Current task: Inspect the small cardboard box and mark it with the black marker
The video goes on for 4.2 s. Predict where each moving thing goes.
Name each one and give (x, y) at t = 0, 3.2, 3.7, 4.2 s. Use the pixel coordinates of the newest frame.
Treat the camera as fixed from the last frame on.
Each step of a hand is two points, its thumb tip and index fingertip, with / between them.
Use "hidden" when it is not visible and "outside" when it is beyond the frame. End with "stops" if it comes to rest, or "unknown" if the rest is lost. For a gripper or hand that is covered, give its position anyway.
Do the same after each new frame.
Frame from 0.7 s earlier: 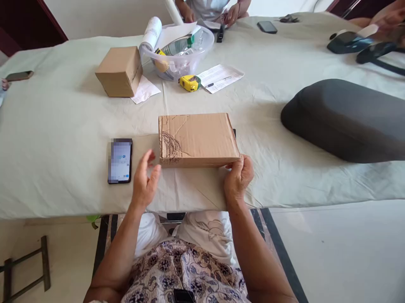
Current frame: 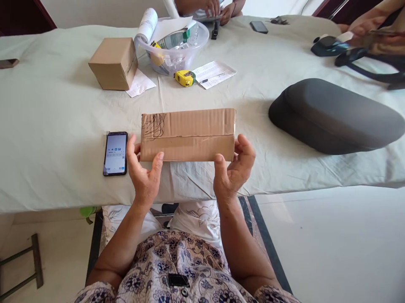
right hand: (218, 156)/(236, 136) (249, 109)/(245, 112) (253, 119)/(251, 122) (236, 128)/(237, 109)

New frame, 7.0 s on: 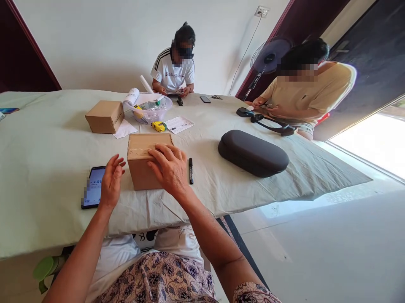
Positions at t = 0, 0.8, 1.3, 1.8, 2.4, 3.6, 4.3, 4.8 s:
cardboard box with black scribbles: (149, 160) (150, 152) (143, 146) (158, 148) (154, 150) (156, 149) (153, 149) (147, 149)
left hand: (122, 167)/(119, 156) (138, 157)/(134, 147) (120, 151)/(118, 143) (123, 157)/(126, 153) (126, 155)/(126, 154) (138, 159)/(130, 154) (149, 159)/(128, 158) (132, 160)/(120, 157)
right hand: (148, 162)/(148, 151) (166, 154)/(164, 146) (166, 165)/(164, 149) (180, 154)/(180, 146) (175, 158)/(173, 148) (179, 153)/(180, 154) (166, 157)/(174, 157) (170, 156)/(175, 150)

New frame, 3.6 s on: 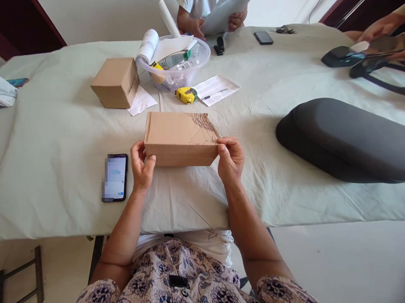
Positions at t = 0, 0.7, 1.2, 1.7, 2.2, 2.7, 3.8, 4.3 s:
cardboard box with black scribbles: (181, 139) (176, 138) (168, 138) (185, 144) (181, 137) (193, 134) (188, 132) (189, 131)
left hand: (155, 155)/(145, 145) (170, 154)/(143, 150) (148, 153)/(133, 149) (154, 160)/(143, 146) (163, 157)/(141, 137) (157, 158)/(156, 151) (165, 147)/(161, 130) (169, 146)/(164, 133)
right hand: (216, 146)/(215, 144) (194, 151)/(206, 149) (201, 149)/(208, 137) (229, 141)/(226, 125) (214, 143)/(217, 130) (214, 146)/(211, 136) (213, 145)/(220, 127) (212, 144)/(222, 126)

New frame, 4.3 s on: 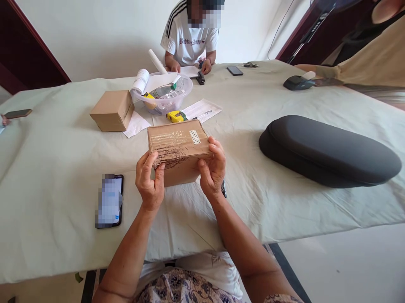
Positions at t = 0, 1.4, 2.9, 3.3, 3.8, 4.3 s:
cardboard box with black scribbles: (179, 151) (183, 148) (185, 141) (188, 148) (186, 149) (181, 150)
black marker: (224, 190) (214, 175) (171, 209) (263, 197) (217, 179) (213, 178)
left hand: (162, 165)/(157, 153) (167, 173)/(151, 156) (166, 173)/(154, 155) (168, 173)/(152, 156) (166, 174)/(148, 156) (140, 180)/(123, 160)
right hand: (201, 161)/(207, 145) (216, 159)/(212, 157) (157, 176)/(151, 169) (223, 167)/(221, 165) (221, 172)/(206, 167) (219, 161)/(207, 153)

